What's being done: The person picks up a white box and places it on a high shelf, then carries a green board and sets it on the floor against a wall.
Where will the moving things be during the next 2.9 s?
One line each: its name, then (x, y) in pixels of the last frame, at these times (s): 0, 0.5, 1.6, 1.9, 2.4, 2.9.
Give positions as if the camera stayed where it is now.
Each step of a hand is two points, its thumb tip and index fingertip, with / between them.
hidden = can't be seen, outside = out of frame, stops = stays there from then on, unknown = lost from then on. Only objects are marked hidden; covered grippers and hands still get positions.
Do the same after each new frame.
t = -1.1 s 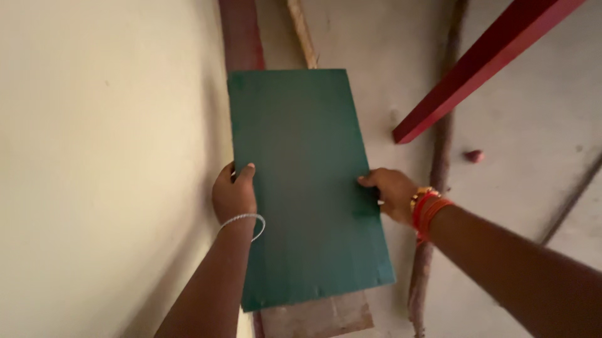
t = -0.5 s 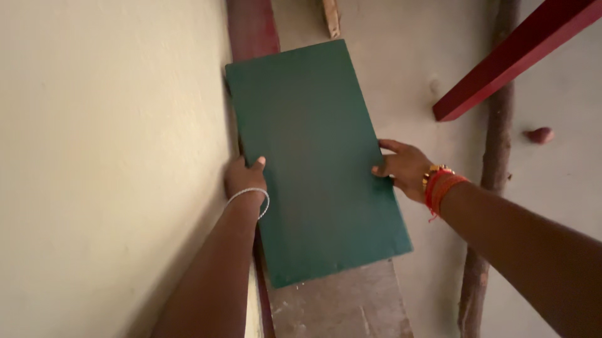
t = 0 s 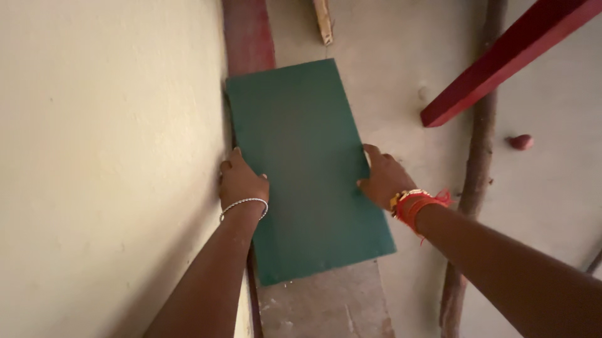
green rectangular board: (305, 169) (260, 223) hidden hidden hidden hidden
left hand: (262, 176)/(233, 151) (238, 161)/(224, 144) unknown
right hand: (362, 183)/(367, 144) (338, 178)/(317, 141) unknown

